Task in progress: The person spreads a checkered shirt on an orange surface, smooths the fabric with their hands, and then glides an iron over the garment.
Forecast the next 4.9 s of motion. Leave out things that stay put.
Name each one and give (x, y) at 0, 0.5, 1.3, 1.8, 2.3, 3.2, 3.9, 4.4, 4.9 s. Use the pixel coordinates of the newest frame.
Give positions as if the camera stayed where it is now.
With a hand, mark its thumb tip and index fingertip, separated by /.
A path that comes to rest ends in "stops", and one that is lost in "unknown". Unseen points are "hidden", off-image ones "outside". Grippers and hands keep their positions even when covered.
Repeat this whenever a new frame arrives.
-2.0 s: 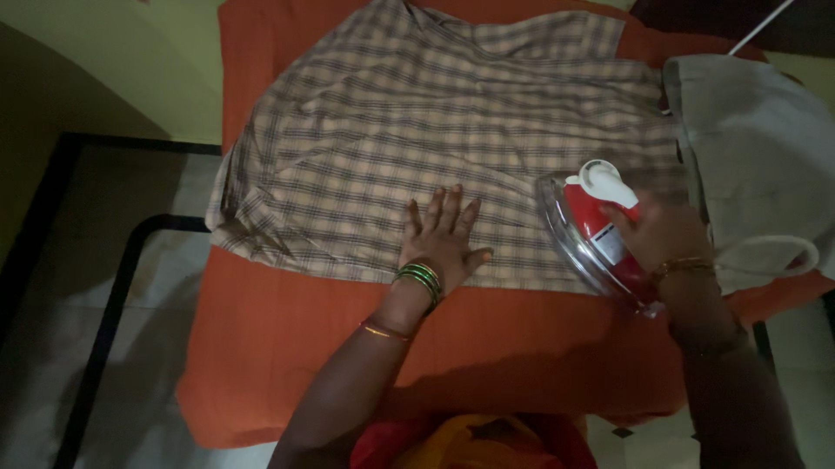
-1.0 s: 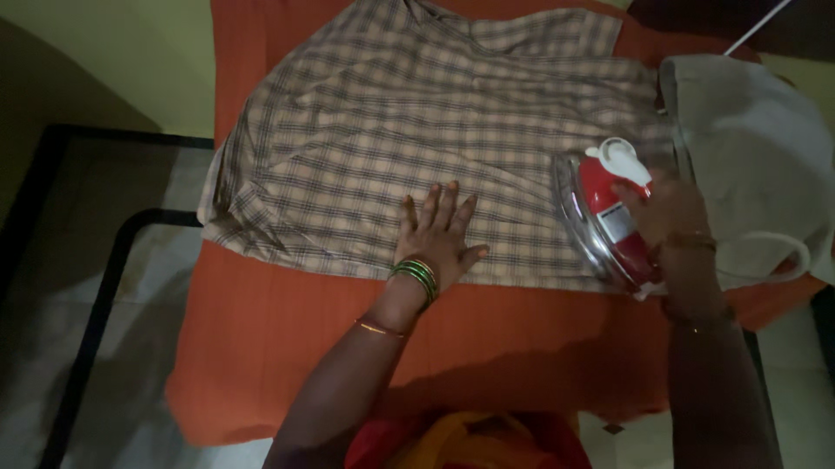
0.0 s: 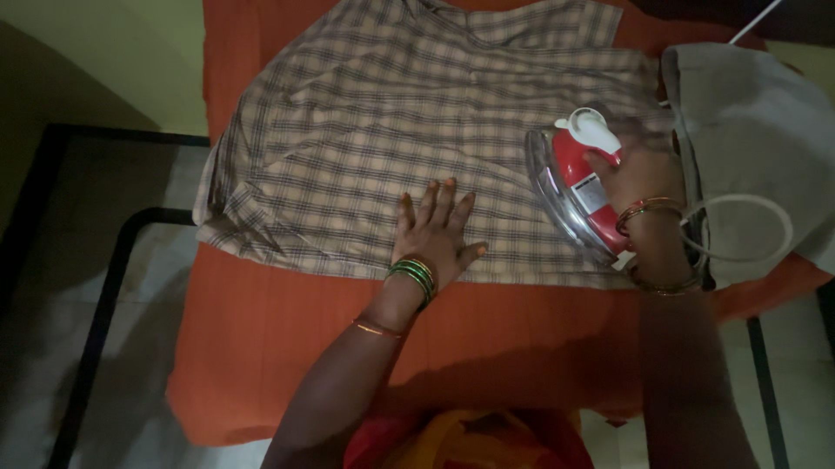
red and white electric iron: (586, 190) (590, 235) (530, 178) (534, 230) (531, 226) (514, 208) (478, 205) (447, 180) (481, 237)
left hand: (485, 244)/(469, 193) (484, 246)/(470, 194) (482, 245)/(467, 193) (479, 244)/(455, 187) (469, 234)/(439, 185) (460, 229)/(429, 182) (421, 223)/(388, 177) (413, 222)/(381, 179) (404, 218)/(374, 175)
right hand: (585, 158)/(617, 157) (589, 208)/(616, 202) (524, 148)/(550, 138) (530, 202)/(557, 197) (522, 200)/(552, 192) (507, 183)/(527, 175) (468, 178)/(495, 159) (436, 149)/(458, 139) (470, 217)/(491, 193)

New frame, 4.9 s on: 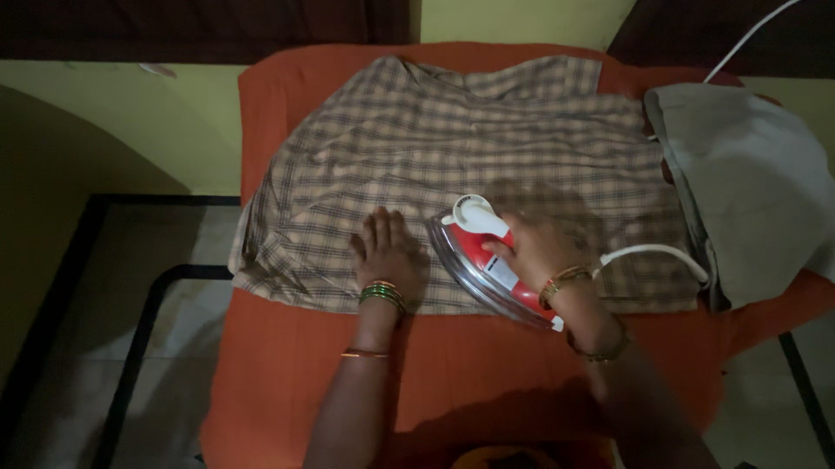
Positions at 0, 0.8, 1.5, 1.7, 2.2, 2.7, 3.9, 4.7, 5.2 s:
red and white electric iron: (494, 264) (440, 216) (463, 257) (469, 261) (425, 231) (417, 228) (427, 245) (471, 267) (431, 265)
left hand: (421, 250)/(391, 211) (404, 246)/(374, 213) (395, 242)/(364, 211) (390, 236)/(364, 207) (377, 240)/(341, 208) (364, 240)/(332, 207) (320, 240)/(284, 210) (317, 241)/(285, 214) (318, 239)/(295, 211)
right hand: (483, 246)/(502, 222) (430, 191)/(445, 171) (450, 241)/(467, 223) (457, 245)/(475, 229) (408, 215)/(422, 196) (401, 215)/(410, 197) (412, 237)/(425, 212) (461, 260)/(468, 232) (414, 257)/(412, 232)

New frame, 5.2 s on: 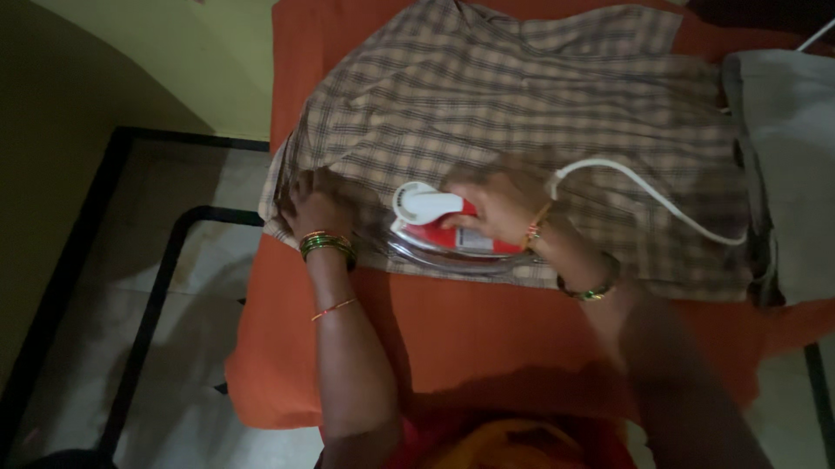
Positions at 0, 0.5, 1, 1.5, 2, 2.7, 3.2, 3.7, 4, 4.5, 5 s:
red and white electric iron: (462, 234) (439, 234) (531, 262) (487, 233) (444, 185) (533, 241) (514, 203) (510, 199) (549, 239) (536, 212) (517, 187)
left hand: (344, 199)/(322, 167) (350, 202)/(322, 169) (343, 187)/(322, 167) (410, 212)/(387, 168) (407, 210)/(381, 169) (403, 219)/(385, 166) (454, 214)/(427, 169) stops
right hand: (445, 225)/(445, 198) (420, 227)/(421, 202) (523, 252)/(540, 224) (478, 214)/(502, 195) (438, 164)/(456, 150) (526, 215)/(549, 193) (508, 184)/(536, 182) (505, 174)/(526, 161) (543, 215)/(565, 195) (533, 184)/(560, 174) (513, 164)/(536, 147)

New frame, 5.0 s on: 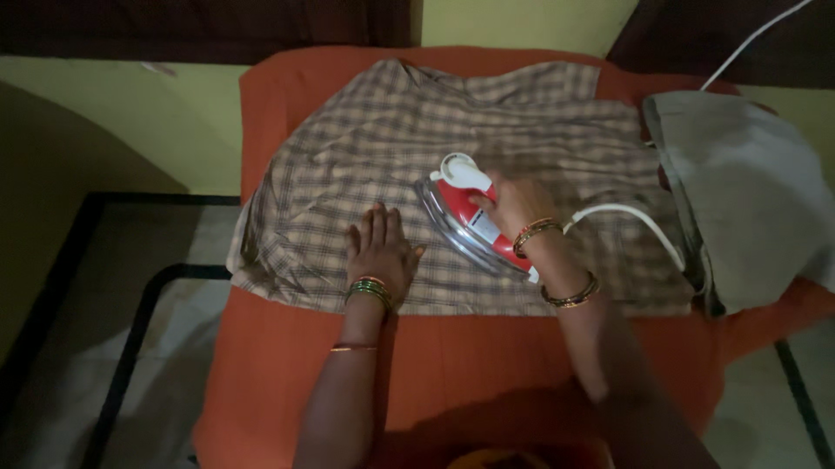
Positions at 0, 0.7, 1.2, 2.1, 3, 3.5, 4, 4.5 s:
red and white electric iron: (478, 220) (510, 255) (484, 212) (560, 229) (596, 256) (607, 264) (606, 253) (626, 298)
left hand: (419, 246)/(391, 208) (419, 248)/(390, 208) (441, 238)/(407, 198) (446, 227)/(407, 194) stops
right hand: (471, 199)/(491, 183) (505, 231)/(526, 218) (475, 187)/(488, 172) (548, 215)/(563, 188) (590, 233)/(611, 219) (606, 239)/(634, 231) (608, 230)/(630, 213) (630, 271)/(654, 265)

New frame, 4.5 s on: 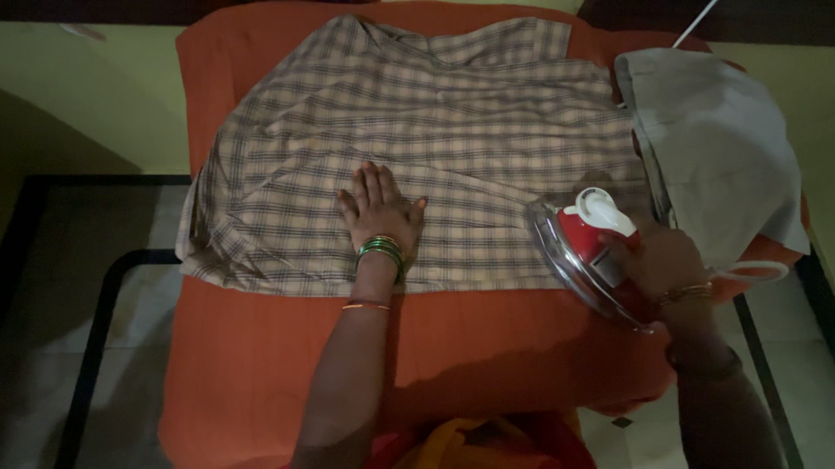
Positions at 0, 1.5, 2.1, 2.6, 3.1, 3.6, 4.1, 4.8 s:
red and white electric iron: (599, 262) (593, 230) (600, 244) (595, 234) (587, 221) (593, 262) (554, 221) (566, 264)
right hand: (603, 235)/(625, 227) (608, 202)/(629, 195) (614, 222)/(629, 220) (611, 213)/(630, 203) (609, 203)/(619, 193) (612, 242)/(629, 232) (570, 201)/(580, 182) (579, 243)/(594, 223)

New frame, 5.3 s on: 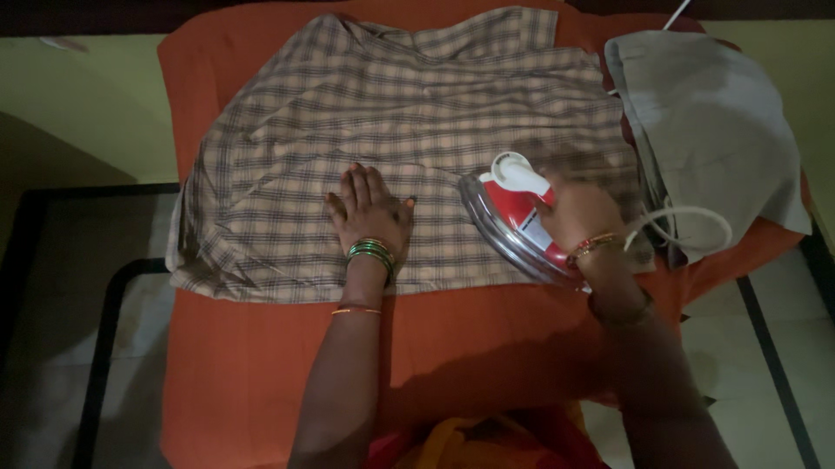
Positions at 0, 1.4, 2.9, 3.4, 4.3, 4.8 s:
red and white electric iron: (527, 223) (496, 214) (467, 205) (480, 245) (437, 206) (455, 248)
left hand: (408, 203)/(368, 167) (407, 199)/(367, 167) (389, 193)/(358, 164) (383, 224)/(353, 171) (349, 210)/(318, 171) (341, 207)/(314, 173)
right hand: (535, 203)/(544, 179) (507, 195)/(511, 174) (475, 184)/(479, 170) (487, 232)/(493, 207) (443, 189)/(442, 166) (460, 233)/(463, 205)

